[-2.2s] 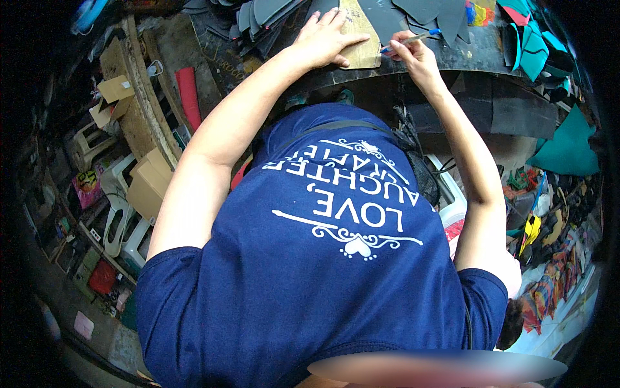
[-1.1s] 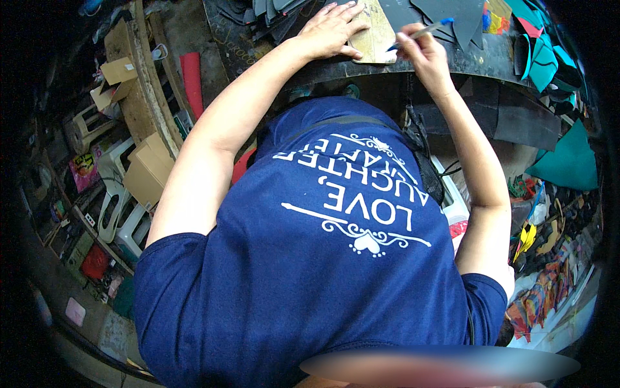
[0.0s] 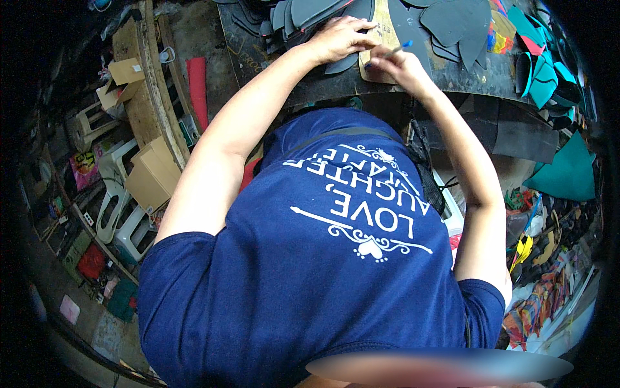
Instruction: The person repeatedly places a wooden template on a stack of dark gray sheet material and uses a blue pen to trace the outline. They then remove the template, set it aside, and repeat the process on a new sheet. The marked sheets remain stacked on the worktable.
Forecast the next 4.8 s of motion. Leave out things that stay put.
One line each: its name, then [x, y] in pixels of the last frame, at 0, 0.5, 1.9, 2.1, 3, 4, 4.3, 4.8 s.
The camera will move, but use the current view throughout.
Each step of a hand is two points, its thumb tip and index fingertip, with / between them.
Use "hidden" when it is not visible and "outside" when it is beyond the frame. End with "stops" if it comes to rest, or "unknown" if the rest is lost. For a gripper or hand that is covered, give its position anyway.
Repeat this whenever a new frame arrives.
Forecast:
wooden template: [384, 41] [384, 38] [379, 52] [379, 48] [372, 54] [372, 55] [370, 54] [372, 59]
blue pen: [389, 53] [374, 68] [421, 49] [424, 47] [429, 61] [478, 59] hidden hidden
dark gray lobed sheet: [402, 34] [405, 32] [402, 33] [402, 30] [403, 48] [429, 42] hidden hidden
left hand: [363, 48]/[376, 43] [361, 51]/[376, 43] [361, 66]/[373, 48] [360, 61]/[373, 42] [363, 57]/[371, 39] [365, 58]/[378, 37] [368, 62]/[378, 40] [371, 65]/[379, 43]
right hand: [373, 62]/[370, 56] [369, 68]/[362, 61] [412, 60]/[413, 58] [416, 60]/[415, 56] [425, 81]/[424, 73] [465, 74]/[464, 59] [529, 21]/[520, 6] unknown

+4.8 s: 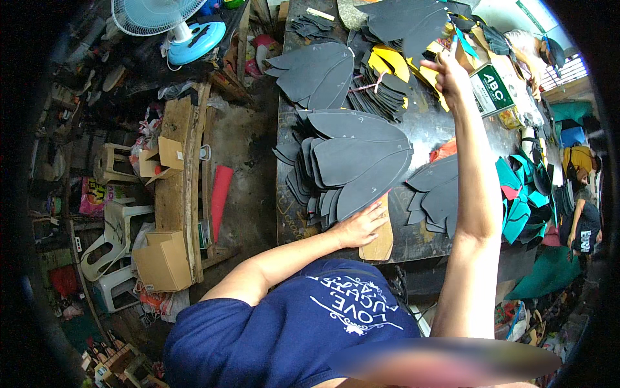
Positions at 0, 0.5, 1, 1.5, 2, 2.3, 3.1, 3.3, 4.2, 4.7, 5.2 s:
wooden template: [379, 231] [380, 225] [390, 224] [394, 225] [432, 228] [455, 230] [384, 222] [385, 225] [385, 219] [385, 223] [386, 224]
blue pen: [453, 47] [410, 218] [397, 221] [405, 221] hidden hidden [396, 223] [393, 224] [398, 221] stops
dark gray lobed sheet: [407, 21] [380, 42] [380, 42] [380, 42] hidden hidden hidden hidden hidden hidden hidden
dark gray lobed sheet: [316, 74] [316, 74] [321, 76] [326, 75] [426, 238] [390, 229] [397, 216] [398, 217] [403, 208] stops
left hand: [377, 236]/[386, 218] [372, 251]/[380, 246] [320, 76]/[306, 41] [322, 45]/[317, 38] [394, 211]/[400, 194] [368, 226]/[375, 205] [369, 226]/[378, 202] [370, 236]/[379, 205] [369, 229]/[381, 210] [370, 233]/[381, 213] [371, 235]/[382, 214]
right hand: [440, 53]/[433, 54] [403, 230]/[417, 228] [392, 241]/[407, 217] [398, 244]/[415, 216] [441, 235]/[445, 230] [464, 246]/[463, 237] [394, 234]/[403, 229] [393, 237]/[403, 234] [393, 238]/[403, 222] [395, 240]/[402, 220] [397, 241]/[402, 215]

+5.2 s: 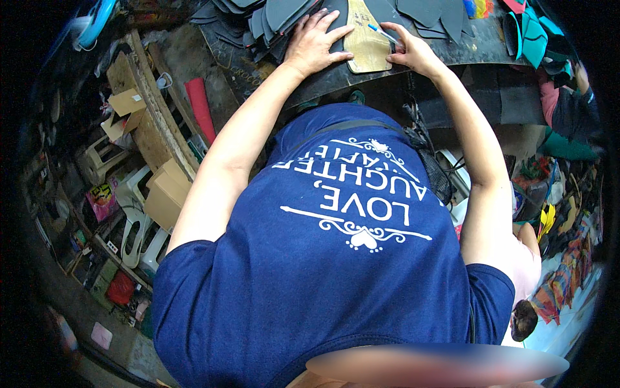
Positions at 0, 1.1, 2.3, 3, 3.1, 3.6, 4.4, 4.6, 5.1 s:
blue pen: [385, 34] [382, 40] [384, 32] [385, 31] [385, 31] [426, 25] [405, 36] [410, 28] [415, 31]
right hand: [390, 57]/[382, 24] [388, 62]/[378, 26] [387, 49]/[374, 21] [387, 50]/[375, 22] [386, 49]/[375, 23] [413, 24]/[403, 29] [392, 42]/[393, 37] [394, 36]/[395, 33] [399, 34]/[399, 33]

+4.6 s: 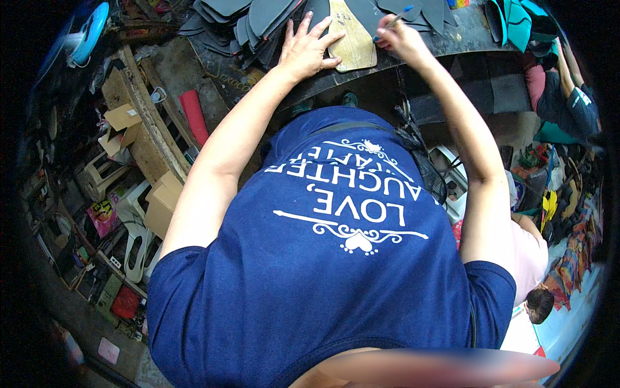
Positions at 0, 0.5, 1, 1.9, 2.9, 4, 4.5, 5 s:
blue pen: [392, 23] [398, 26] [388, 44] [386, 67] [366, 58] [356, 31] [352, 55] [376, 8]
right hand: [378, 33]/[379, 30] [383, 30]/[383, 30] [374, 51]/[376, 45] [379, 68]/[374, 61] [354, 66]/[350, 60] [341, 45]/[340, 41] [338, 61]/[333, 51] [376, 24]/[373, 28]

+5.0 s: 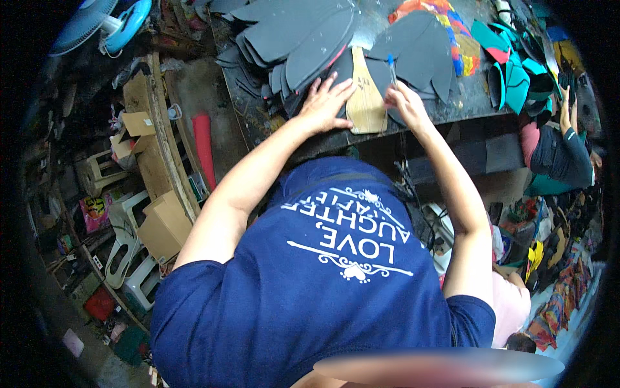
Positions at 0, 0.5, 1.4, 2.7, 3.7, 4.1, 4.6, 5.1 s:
wooden template: [365, 97] [368, 100] outside [393, 62] [458, 97] [381, 99] [369, 99] [369, 96]
blue pen: [392, 74] [408, 87] [346, 52] [423, 66] [410, 85] [405, 91] [403, 78] [383, 96]
dark gray lobed sheet: [379, 81] [379, 84] [319, 38] [298, 35] stops
dark gray lobed sheet: hidden outside outside outside [374, 100] [362, 99] [377, 95] [375, 94]
left hand: [348, 127]/[354, 85] [358, 133]/[361, 92] [279, 42]/outside outside [344, 101]/[343, 74] [343, 117]/[346, 92] [351, 122]/[349, 86] [350, 112]/[355, 92]
right hand: [390, 90]/[387, 92] [398, 108]/[396, 91] [339, 68]/[338, 69] [400, 88]/[401, 75] [470, 118]/[467, 114] [398, 109]/[398, 104] [400, 92]/[405, 89] [382, 118]/[394, 101]

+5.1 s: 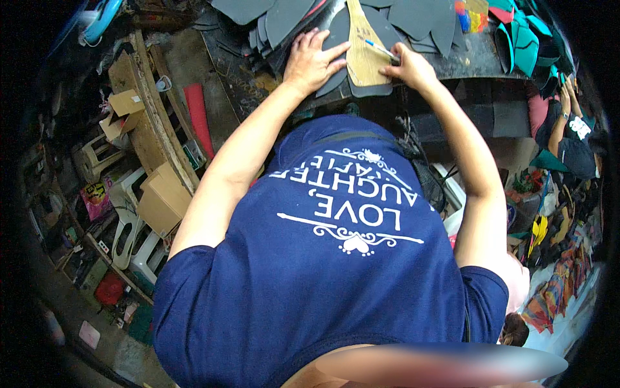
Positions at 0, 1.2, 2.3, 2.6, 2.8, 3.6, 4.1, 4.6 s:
blue pen: [381, 48] [382, 54] [384, 53] [385, 55] [385, 55] [387, 49] [418, 68] [404, 77]
dark gray lobed sheet: [371, 45] [378, 47] [371, 41] [371, 40] [373, 39] [379, 35] [386, 43] [386, 43]
left hand: [345, 65]/[350, 44] [352, 67]/[355, 37] [351, 79]/[355, 40] [351, 81]/[355, 41] unknown
right hand: [380, 71]/[393, 55] [389, 80]/[388, 51] [390, 81]/[385, 42] [391, 83]/[383, 41] [391, 83]/[383, 42] [389, 70]/[382, 40] [402, 70]/[400, 70] [390, 80]/[393, 78]

